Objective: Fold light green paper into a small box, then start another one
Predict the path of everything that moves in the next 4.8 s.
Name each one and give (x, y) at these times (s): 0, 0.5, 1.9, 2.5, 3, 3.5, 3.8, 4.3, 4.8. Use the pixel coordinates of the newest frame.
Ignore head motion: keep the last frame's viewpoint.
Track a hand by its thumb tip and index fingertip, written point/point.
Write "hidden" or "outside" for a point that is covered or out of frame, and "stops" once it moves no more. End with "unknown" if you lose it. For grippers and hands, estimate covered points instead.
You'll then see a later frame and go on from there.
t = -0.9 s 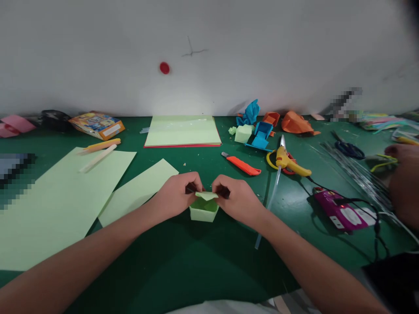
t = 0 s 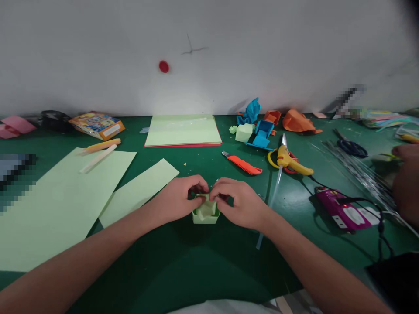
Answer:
small light green paper box: (206, 210) (211, 217) (209, 202) (208, 201) (207, 200) (155, 163) (149, 153) (146, 160) (146, 160)
left hand: (201, 198)/(206, 195) (203, 203)/(207, 205) (188, 194)/(216, 171) (188, 187)/(216, 173) (188, 188)/(210, 174) (151, 159)/(151, 148) (140, 146)/(136, 141) (132, 184)/(139, 175) (138, 178)/(140, 161)
right hand: (219, 200)/(211, 203) (219, 205)/(218, 209) (218, 199)/(208, 175) (216, 199)/(207, 181) (217, 195)/(203, 186) (212, 188)/(204, 185) (212, 188)/(204, 190) (200, 204)/(196, 205) (199, 208)/(195, 208)

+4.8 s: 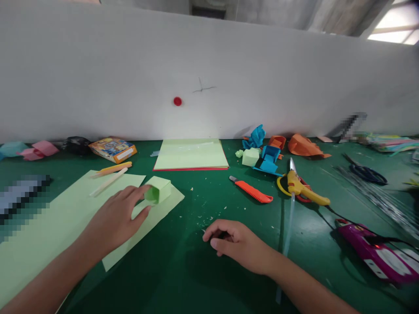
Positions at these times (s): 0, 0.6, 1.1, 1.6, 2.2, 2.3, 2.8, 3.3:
left hand: (148, 204)/(151, 186) (167, 231)/(178, 213) (169, 228)/(180, 213) stops
right hand: (210, 243)/(204, 242) (202, 238)/(189, 223) (194, 219)/(192, 200) (191, 212)/(191, 200) (186, 205)/(187, 198) (188, 204)/(189, 199) (191, 208)/(187, 200) (189, 208)/(186, 198)

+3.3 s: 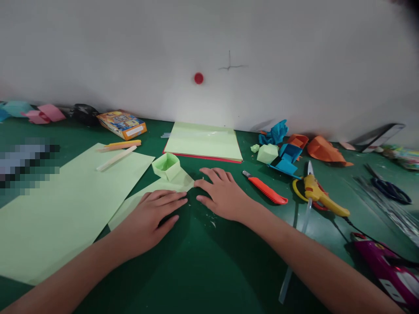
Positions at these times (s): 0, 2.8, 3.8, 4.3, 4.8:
large light green paper sheet: (71, 207) (223, 279) (241, 268) (249, 278) (251, 280)
light green paper strip: (149, 189) (149, 189) (118, 209) (93, 223) (93, 223)
white pen: (117, 159) (117, 159) (117, 159) (130, 149) (134, 148)
left hand: (177, 214)/(189, 201) outside (125, 182)/(128, 183) (129, 144)/(128, 151) (176, 152)/(170, 148)
right hand: (199, 196)/(196, 185) (253, 222)/(242, 210) (276, 219)/(256, 212) (272, 219)/(254, 218) (268, 218)/(253, 218)

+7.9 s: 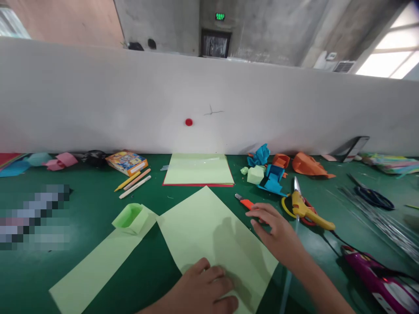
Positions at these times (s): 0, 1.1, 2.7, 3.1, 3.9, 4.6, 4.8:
large light green paper sheet: (216, 244) (209, 232) (221, 244) (220, 241) (204, 220) (217, 232) (217, 231)
left hand: (232, 311)/(236, 295) (232, 289)/(230, 286) unknown
right hand: (252, 219)/(245, 217) (227, 239)/(216, 223) (246, 224)/(238, 218) (247, 232)/(238, 226) (241, 223)/(245, 204) (248, 220)/(244, 219) (247, 223)/(243, 221)

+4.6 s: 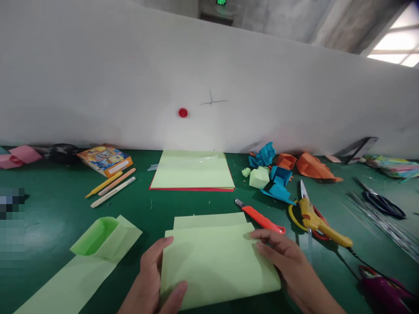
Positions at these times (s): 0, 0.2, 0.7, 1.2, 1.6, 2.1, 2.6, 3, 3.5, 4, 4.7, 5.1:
large light green paper sheet: (217, 260) (217, 258) (220, 255) (214, 251) stops
left hand: (174, 273)/(167, 238) (173, 268)/(167, 241) (192, 291)/(212, 271) (193, 290)/(210, 262) (196, 291)/(210, 264) (194, 288)/(210, 260) (194, 288)/(210, 257) (195, 289)/(211, 258) (192, 285)/(208, 258) (194, 286)/(210, 258) (189, 283)/(210, 259) (201, 302)/(212, 268)
right hand: (256, 241)/(250, 237) (254, 244)/(248, 239) (253, 242)/(245, 236) (243, 272)/(222, 251) (221, 299)/(208, 264) (226, 295)/(208, 264) (227, 296)/(208, 263) (228, 295)/(206, 262) (223, 295)/(206, 260) (226, 298)/(207, 261) stops

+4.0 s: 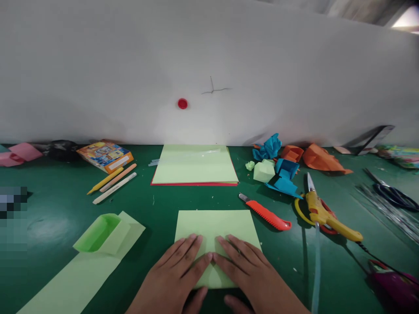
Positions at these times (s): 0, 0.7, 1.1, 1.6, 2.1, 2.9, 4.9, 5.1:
left hand: (198, 281)/(213, 253) (193, 278)/(214, 254) (205, 296)/(216, 263) unknown
right hand: (230, 291)/(210, 256) (233, 293)/(211, 258) (232, 293)/(211, 258) (230, 298)/(211, 256) (225, 309)/(213, 257) (229, 311)/(213, 256) (285, 279)/(290, 304) (260, 294)/(250, 298)

